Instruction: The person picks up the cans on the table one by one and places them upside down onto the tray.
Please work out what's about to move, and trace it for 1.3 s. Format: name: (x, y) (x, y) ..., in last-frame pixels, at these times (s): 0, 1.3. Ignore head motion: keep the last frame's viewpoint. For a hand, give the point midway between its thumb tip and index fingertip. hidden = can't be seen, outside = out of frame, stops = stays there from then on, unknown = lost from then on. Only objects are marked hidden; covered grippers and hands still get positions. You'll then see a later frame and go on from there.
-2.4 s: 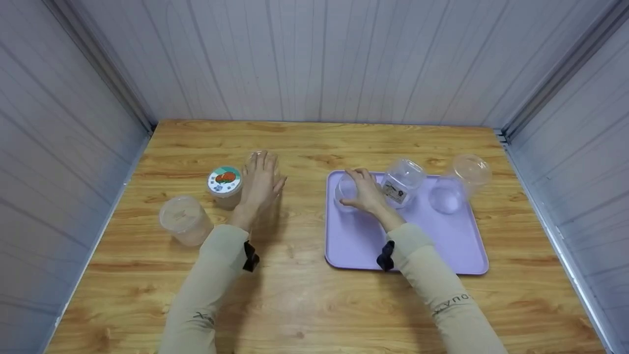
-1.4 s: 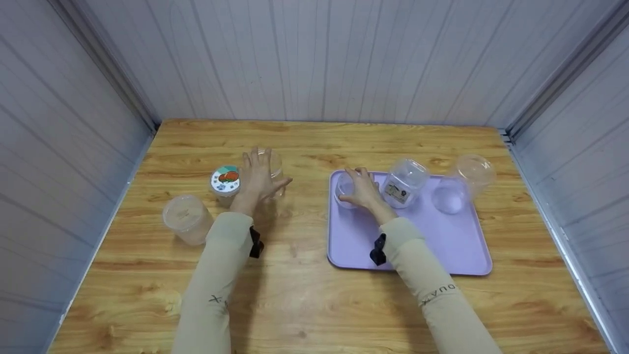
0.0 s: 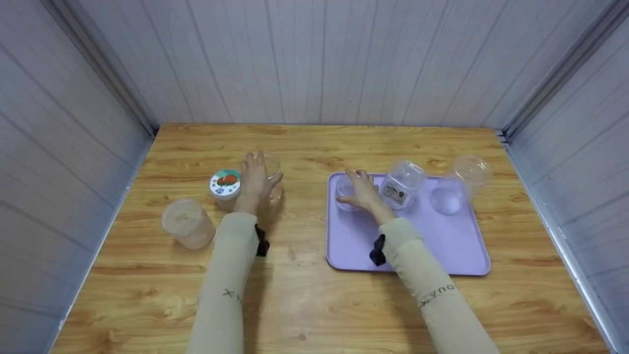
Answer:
tall clear plastic jar: (266, 177) (285, 172)
left hand: (268, 159) (283, 157)
right hand: (338, 182) (345, 172)

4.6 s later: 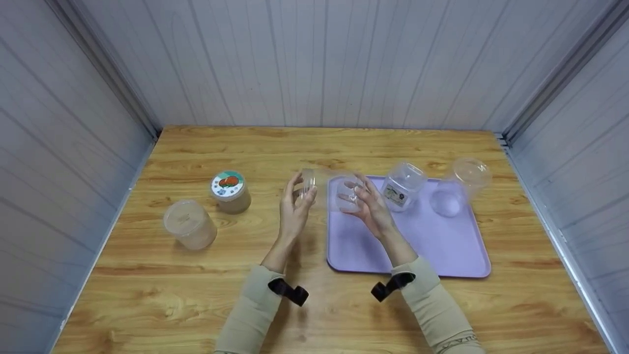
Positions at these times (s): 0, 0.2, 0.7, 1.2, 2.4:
tall clear plastic jar: (332, 190) (335, 191) (339, 193) (342, 193) (362, 211)
left hand: (305, 179) (307, 179) (309, 182) (300, 178) (266, 172)
right hand: (352, 179) (354, 180) (361, 180) (363, 179) (374, 195)

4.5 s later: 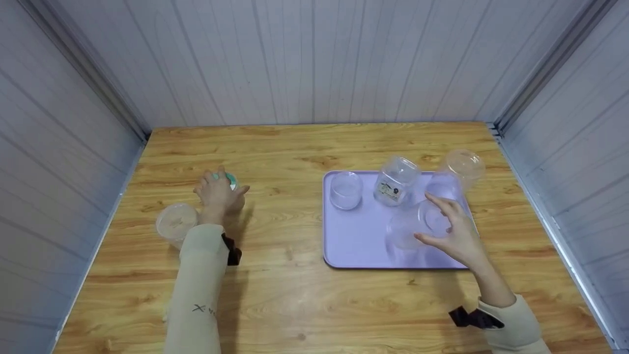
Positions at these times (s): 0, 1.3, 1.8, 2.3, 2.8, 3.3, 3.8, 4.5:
tall clear plastic jar: (421, 224) (450, 234) (457, 234) (460, 235) stops
plastic jar with colorful picture lid: (223, 192) (223, 191) (226, 189) (235, 178) (249, 174) (254, 174) (261, 176) (264, 179)
left hand: (231, 173) (227, 175) (228, 173) (239, 162) (246, 161) (249, 160) (253, 163) (252, 167)
right hand: (417, 213) (447, 220) (455, 220) (457, 220) (458, 220) (458, 217) (461, 213) (451, 196)

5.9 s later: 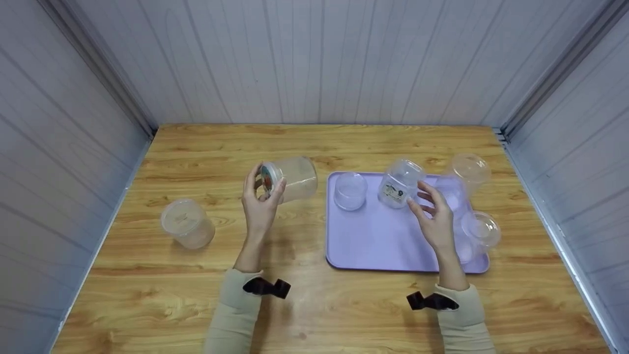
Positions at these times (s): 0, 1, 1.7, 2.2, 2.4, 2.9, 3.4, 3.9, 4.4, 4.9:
plastic jar with colorful picture lid: (288, 179) (308, 188) (323, 196) (335, 201) (340, 204) (346, 208) (348, 210) (352, 211) (356, 211) (365, 214)
left hand: (270, 169) (287, 178) (302, 186) (314, 189) (319, 193) (327, 196) (328, 197) (331, 199) (321, 197) (316, 197)
right hand: (411, 189) (387, 192) (376, 191) (370, 189) (367, 189) (363, 194) (359, 195) (361, 196) (366, 196) (369, 201)

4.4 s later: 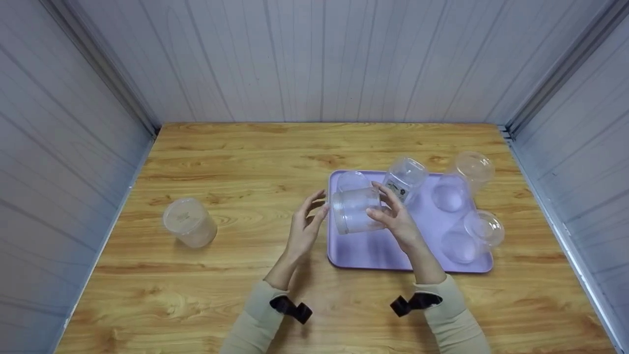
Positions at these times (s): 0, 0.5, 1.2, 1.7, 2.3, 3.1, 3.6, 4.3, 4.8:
plastic jar with colorful picture lid: (358, 210) (366, 213) (379, 219) (386, 223) (392, 231) (405, 236) (410, 237) stops
left hand: (322, 196) (316, 196) (297, 194) (277, 197) (253, 195) (214, 193) (203, 198) (196, 202) (194, 202)
right hand: (367, 195) (371, 200) (373, 208) (377, 212) (383, 221) (393, 225) (398, 227) stops

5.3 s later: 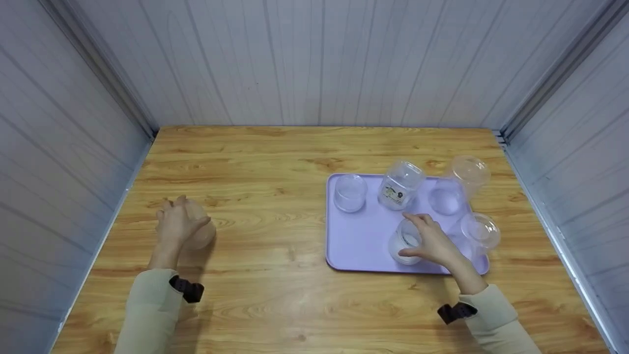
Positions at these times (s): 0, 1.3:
frosted plastic jar with plain lid: (189, 224) (218, 209)
left hand: (193, 205) (222, 192)
right hand: (399, 232) (396, 207)

